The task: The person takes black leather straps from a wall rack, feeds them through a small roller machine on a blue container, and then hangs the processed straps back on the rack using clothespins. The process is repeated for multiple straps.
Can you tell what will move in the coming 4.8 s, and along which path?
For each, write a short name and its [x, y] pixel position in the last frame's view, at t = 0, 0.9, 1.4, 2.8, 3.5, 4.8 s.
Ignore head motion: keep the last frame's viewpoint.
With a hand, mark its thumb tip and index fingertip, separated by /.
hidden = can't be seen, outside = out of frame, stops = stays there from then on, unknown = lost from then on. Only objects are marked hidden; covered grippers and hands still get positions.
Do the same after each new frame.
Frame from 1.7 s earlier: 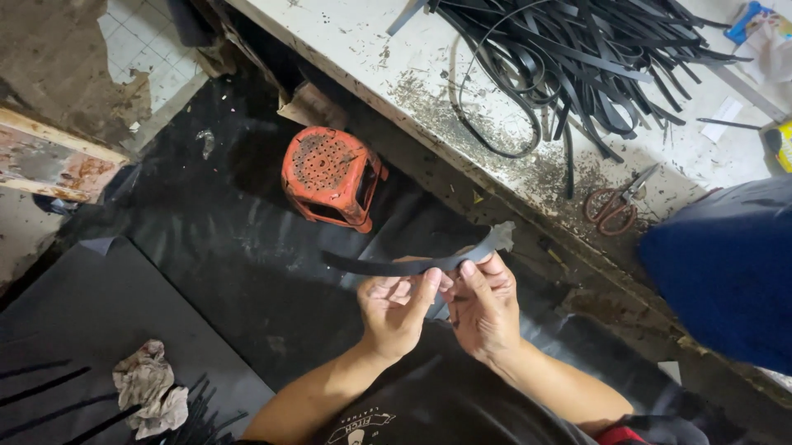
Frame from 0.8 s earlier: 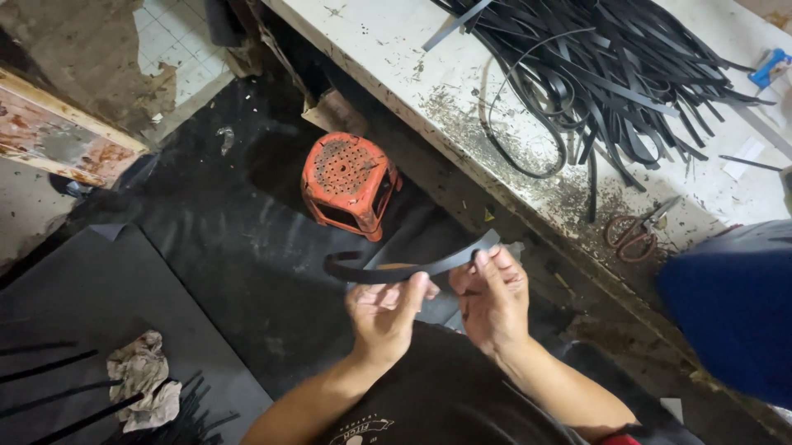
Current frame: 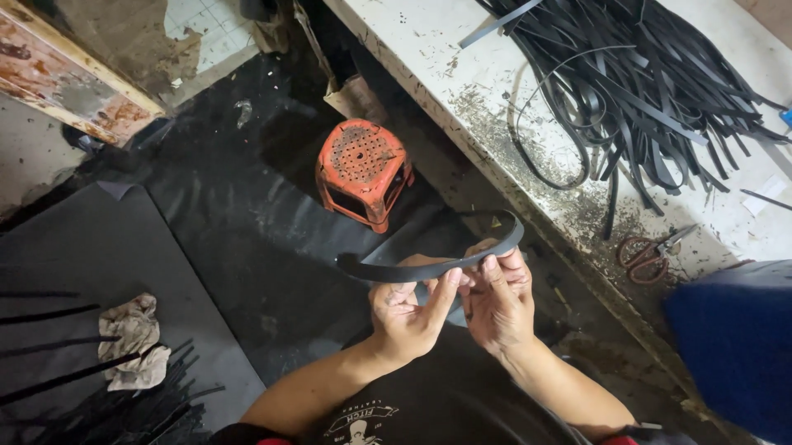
black leather strap: [443, 266] [448, 288] [428, 279] [409, 278] [405, 262] [408, 217]
left hand: [453, 272]/[452, 277] [450, 287]/[452, 280] [432, 293]/[432, 294] [410, 295]/[412, 302] [396, 274]/[401, 280] [369, 245]/[379, 273]
right hand: [487, 259]/[481, 262] [504, 261]/[502, 263] [486, 264]/[481, 266] [480, 264]/[476, 269] [446, 253]/[449, 262] [471, 190]/[470, 200]

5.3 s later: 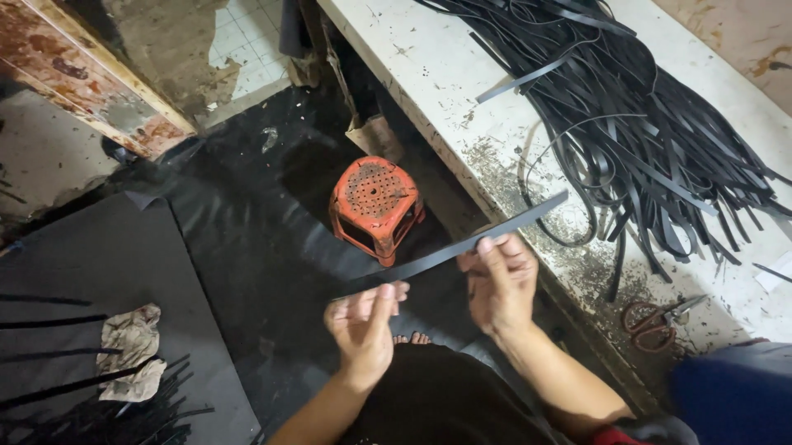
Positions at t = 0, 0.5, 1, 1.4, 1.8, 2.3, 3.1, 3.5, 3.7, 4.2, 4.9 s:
black leather strap: [427, 262] [405, 255] [369, 219] [316, 171] [286, 95] outside outside outside outside hidden hidden
left hand: [387, 286]/[390, 302] [371, 277]/[364, 299] [362, 232]/[375, 242] [310, 179]/[323, 194] [275, 102]/[289, 118] outside/[302, 12] outside outside outside outside unknown
right hand: [484, 242]/[485, 255] [513, 223]/[514, 233] [479, 184]/[491, 194] [434, 137]/[447, 151] [401, 64]/[412, 72] outside outside outside outside unknown

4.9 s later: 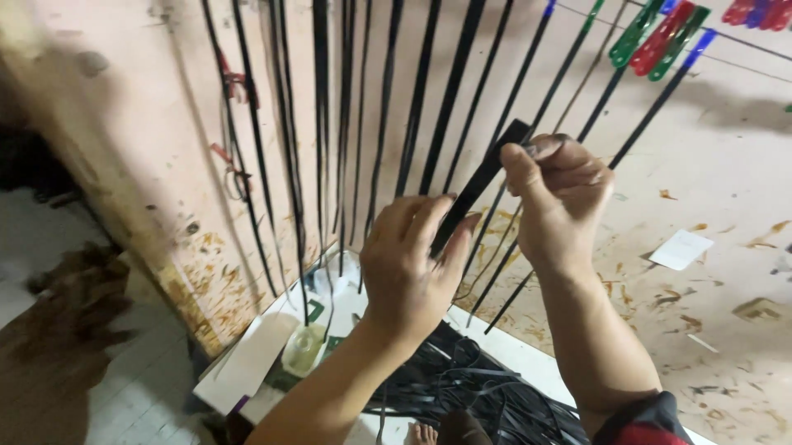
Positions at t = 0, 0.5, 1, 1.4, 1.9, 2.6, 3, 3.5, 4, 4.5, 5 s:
black leather strap: [445, 232] [500, 153] [490, 163] [465, 205] [483, 182] [490, 175] [502, 173] [504, 167] [495, 162] [477, 168] [473, 177]
left hand: [472, 221]/[451, 205] [508, 157]/[495, 151] [509, 139]/[499, 128] [505, 112]/[499, 104] [524, 82]/[511, 74] [547, 52]/[534, 50] [554, 43]/[540, 41] [554, 39]/[541, 37] [540, 54]/[537, 42] [493, 118]/[499, 92] [483, 135]/[491, 112]
right hand: [508, 146]/[519, 160] [533, 116]/[539, 136] [542, 105]/[545, 124] [630, 26]/outside outside outside outside outside outside outside outside

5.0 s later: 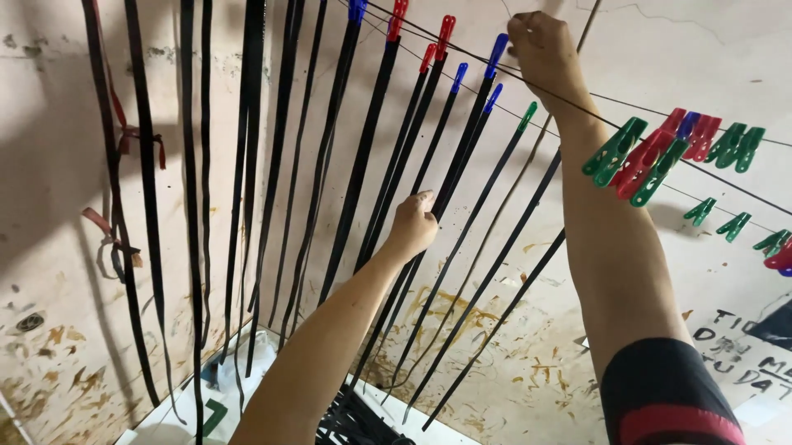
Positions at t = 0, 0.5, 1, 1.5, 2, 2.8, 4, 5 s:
left hand: [425, 217]/[433, 193] [442, 260]/[449, 264] [436, 353]/[440, 356] outside outside outside/[31, 368] outside outside
right hand: [513, 25]/[509, 36] [515, 100]/[507, 135] [471, 248]/[450, 279] [453, 422]/[437, 442] outside outside outside outside

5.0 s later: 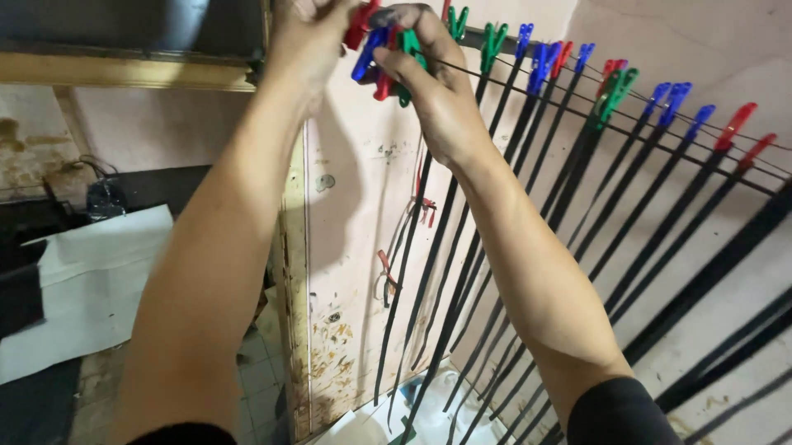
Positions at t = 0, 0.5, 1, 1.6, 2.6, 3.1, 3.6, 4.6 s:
bunch of blue, red and green clothespins: [390, 62] outside hidden hidden hidden hidden hidden hidden
red clothespin: [361, 23] outside hidden hidden hidden hidden hidden hidden
right hand: [380, 51]/[380, 38] outside unknown

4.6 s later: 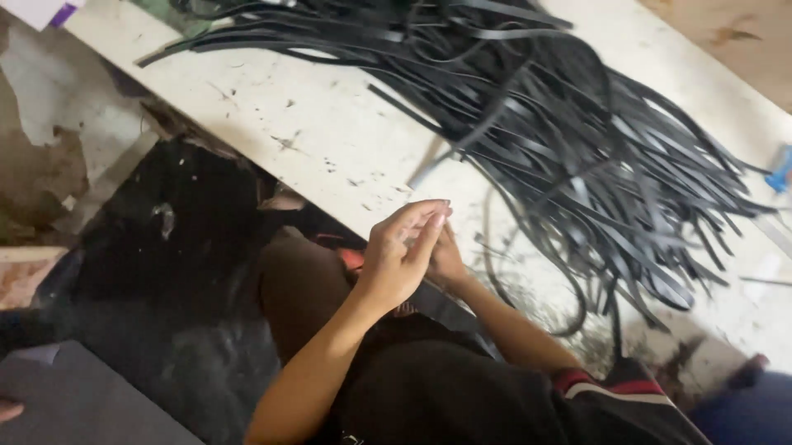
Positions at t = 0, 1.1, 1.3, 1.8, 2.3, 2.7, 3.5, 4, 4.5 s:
black leather strap: [497, 287] [540, 265] [609, 315] outside outside outside outside outside outside
left hand: [443, 217]/[448, 203] [576, 338]/[576, 317] [583, 339]/[584, 319] [675, 315]/[666, 295] outside outside outside outside outside
right hand: [425, 246]/[431, 218] [512, 237]/[512, 227] [564, 274]/[558, 264] [643, 383]/[636, 377] outside outside outside outside outside

